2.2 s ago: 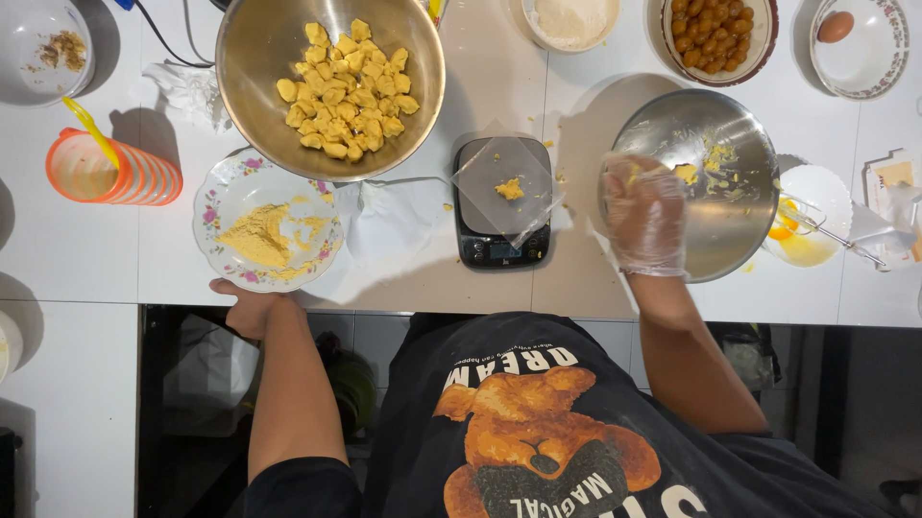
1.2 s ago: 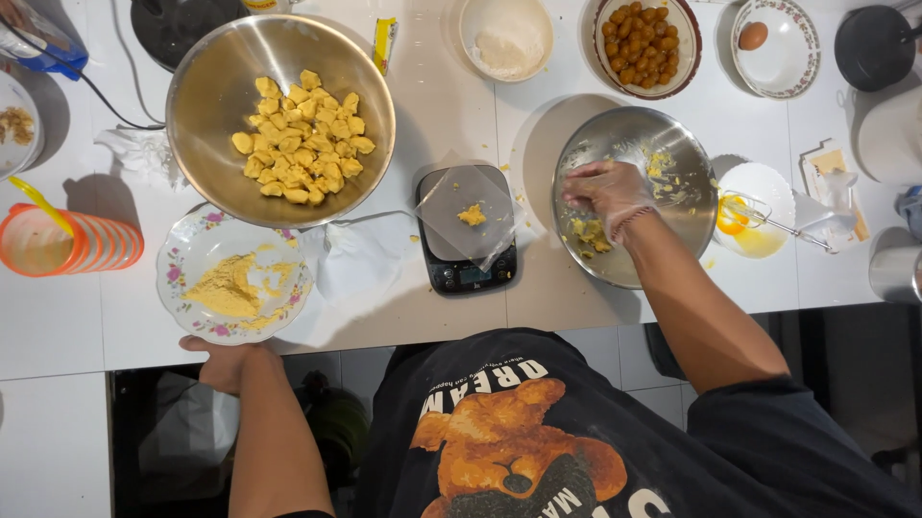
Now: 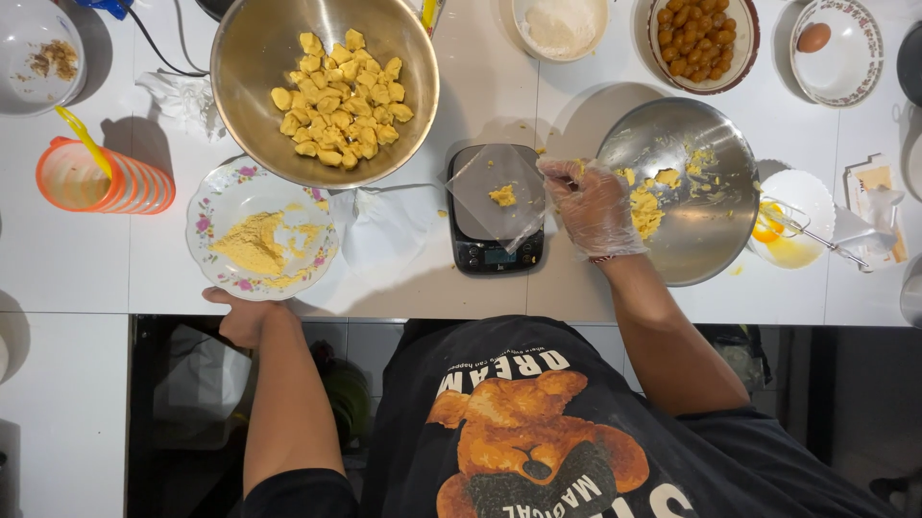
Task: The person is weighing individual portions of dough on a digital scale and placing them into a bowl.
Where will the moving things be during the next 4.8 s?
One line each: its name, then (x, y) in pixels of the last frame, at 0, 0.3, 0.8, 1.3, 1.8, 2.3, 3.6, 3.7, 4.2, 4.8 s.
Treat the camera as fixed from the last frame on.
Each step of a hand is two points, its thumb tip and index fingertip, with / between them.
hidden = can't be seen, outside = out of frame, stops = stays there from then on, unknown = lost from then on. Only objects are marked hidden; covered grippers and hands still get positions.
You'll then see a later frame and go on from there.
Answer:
small yellow dough portion: (503, 194) (500, 196) (515, 188) (530, 182) hidden hidden hidden hidden hidden hidden
small yellow dough portion: hidden hidden hidden hidden hidden hidden hidden hidden (680, 215) (528, 183)
left hand: (206, 285)/(254, 298) (207, 286)/(254, 298) (206, 288)/(254, 302) (206, 286)/(255, 301) (206, 284)/(256, 301) (202, 290)/(238, 308) (197, 297)/(235, 303) (198, 298)/(234, 302) (200, 285)/(242, 298) (206, 285)/(250, 302)
right hand: (551, 179)/(546, 167) (506, 200)/(497, 179) (502, 188)/(504, 181) (533, 163)/(518, 166) (495, 148)/(500, 189) (587, 93)/(538, 68) (613, 216)/(620, 221) (618, 208)/(616, 202) (695, 183)/(678, 188) (527, 186)/(517, 180)

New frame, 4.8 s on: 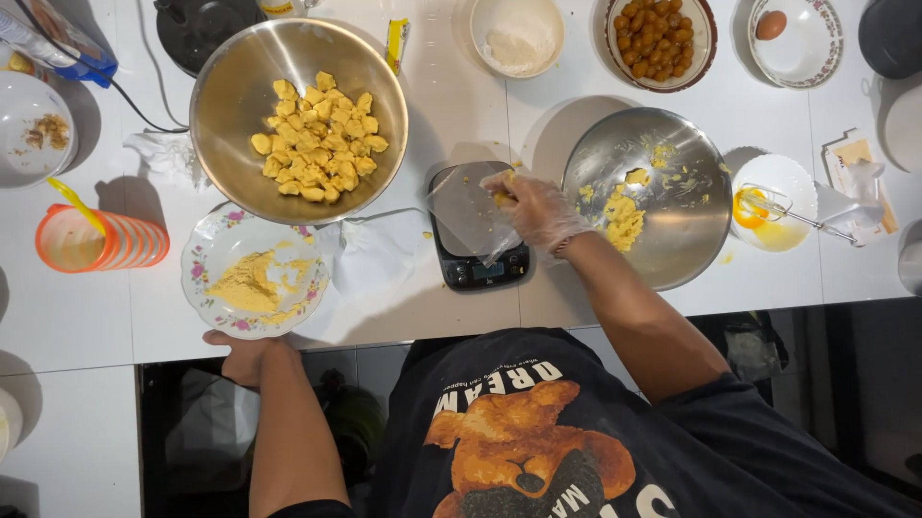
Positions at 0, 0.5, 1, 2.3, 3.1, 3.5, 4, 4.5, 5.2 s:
small yellow dough portion: (503, 197) (471, 202) (471, 202) hidden hidden hidden hidden hidden hidden
small yellow dough portion: hidden hidden hidden hidden hidden (615, 187) (564, 200) (499, 217) (472, 223)
right hand: (502, 200)/(493, 195) (528, 220)/(520, 206) (517, 222)/(510, 213) (665, 168)/(657, 155) (623, 193)/(608, 204) (609, 199)/(616, 189) (622, 185)/(623, 182) (502, 221)/(499, 203) (588, 249)/(602, 241)

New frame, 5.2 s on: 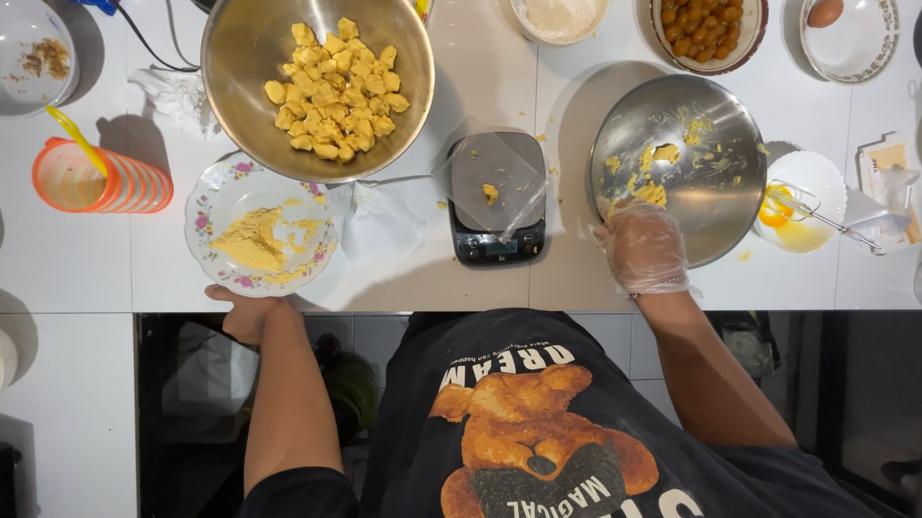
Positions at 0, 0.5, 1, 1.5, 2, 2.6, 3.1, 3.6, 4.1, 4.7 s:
steel mixing bowl with dough remnants: (677, 173) (677, 173) (677, 173) (677, 173) (677, 173) (677, 173) (677, 173) (677, 173) (677, 173) (657, 168)
left hand: (206, 284)/(254, 293) (221, 262)/(263, 277) (208, 280)/(254, 294) (204, 284)/(250, 295) (201, 280)/(247, 294) (212, 280)/(256, 295) stops
right hand: (603, 231)/(618, 225) (629, 159)/(628, 151) (621, 170)/(620, 178) (496, 197)/(493, 192) (610, 173)/(610, 172) (619, 176)/(619, 171) (500, 196)/(492, 189) (630, 166)/(630, 146) (594, 197)/(591, 183) (592, 203)/(586, 191)

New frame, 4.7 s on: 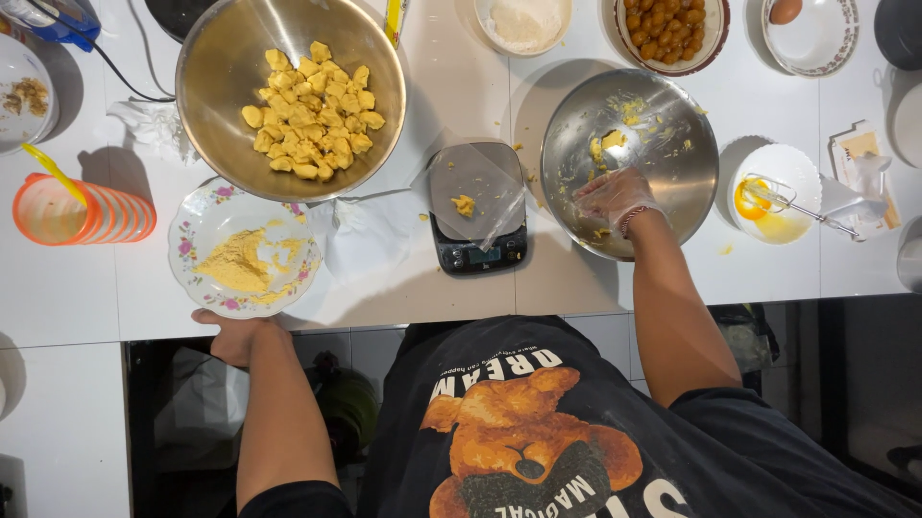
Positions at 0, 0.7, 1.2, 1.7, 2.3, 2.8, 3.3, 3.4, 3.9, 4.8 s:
small yellow dough portion: (462, 204) (462, 204) (462, 204) (467, 202) (467, 200) (461, 199) (493, 192) (508, 188) (388, 120) hidden
left hand: (195, 300)/(244, 313) (194, 302)/(242, 316) (197, 303)/(245, 315) (199, 303)/(248, 310) (198, 301)/(246, 310) (190, 299)/(243, 313) (191, 302)/(244, 314) (190, 300)/(243, 313) (187, 300)/(243, 313) (187, 312)/(224, 320)
right hand: (574, 204)/(567, 192) (569, 217)/(561, 208) (573, 190)/(575, 180) (474, 201)/(472, 195) (494, 179)/(500, 169) (459, 195)/(457, 184) (497, 185)/(488, 170) (527, 161)/(502, 170) (448, 64)/(414, 96) (614, 191)/(618, 177)

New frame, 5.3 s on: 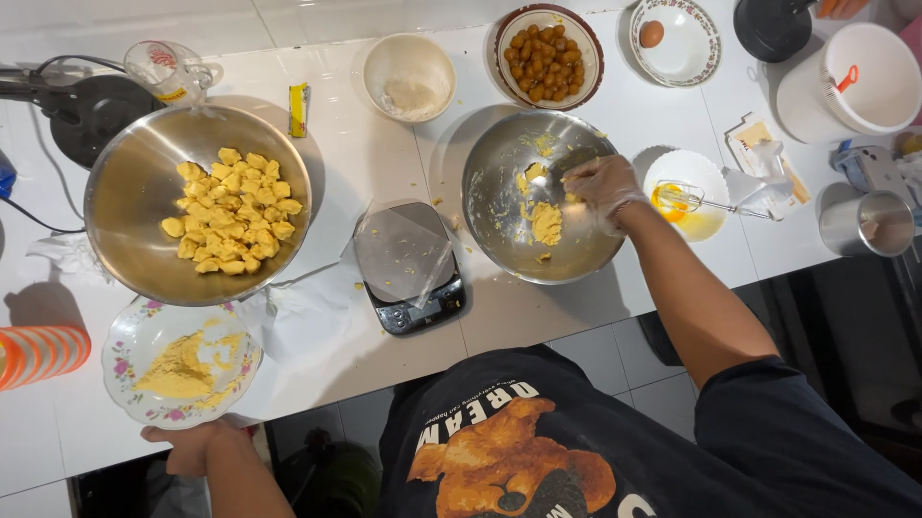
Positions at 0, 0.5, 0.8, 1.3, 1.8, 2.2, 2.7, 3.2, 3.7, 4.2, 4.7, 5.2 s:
small yellow dough portion: (572, 196) (566, 196) (570, 197) (427, 236) (392, 271) (392, 271) (392, 271) (396, 256) (418, 246) (429, 237) hidden hidden
left hand: (141, 435)/(181, 437) (144, 433)/(185, 431) (144, 431)/(186, 423) (137, 417)/(191, 426) (140, 416)/(194, 420) (145, 413)/(200, 420) (138, 434)/(185, 424) (145, 421)/(199, 427) (148, 419)/(205, 420) (151, 418)/(206, 422) (148, 418)/(208, 421) (150, 427)/(206, 425)
right hand: (562, 185)/(562, 183) (569, 191)/(572, 184) (566, 193)/(572, 187) (440, 244)/(431, 224) (489, 250)/(495, 224) (513, 213)/(524, 208) (554, 191)/(555, 177) (395, 272)/(393, 258) (411, 254)/(403, 247) (422, 237)/(425, 229) (396, 193)/(406, 231) (458, 134)/(444, 119)

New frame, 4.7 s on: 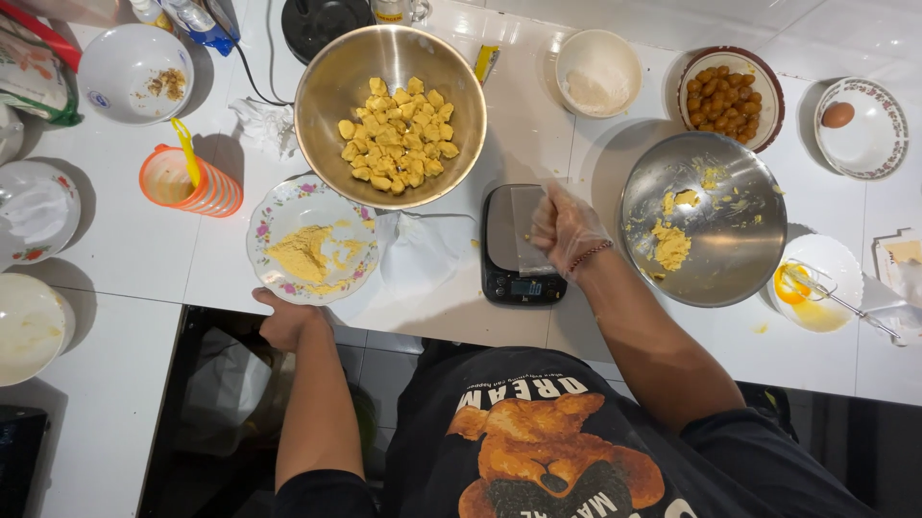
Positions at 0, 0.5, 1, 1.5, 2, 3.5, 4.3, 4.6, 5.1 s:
small yellow dough portion: hidden hidden hidden (630, 223) (541, 230) (518, 231) (532, 229) stops
right hand: (552, 171)/(550, 208) (669, 133)/(649, 117) (658, 236)/(652, 228) (623, 226)/(629, 215) (554, 227)/(556, 225) (668, 226)/(668, 226) (553, 230)/(550, 209) (536, 228)/(541, 204) (680, 197)/(690, 194)

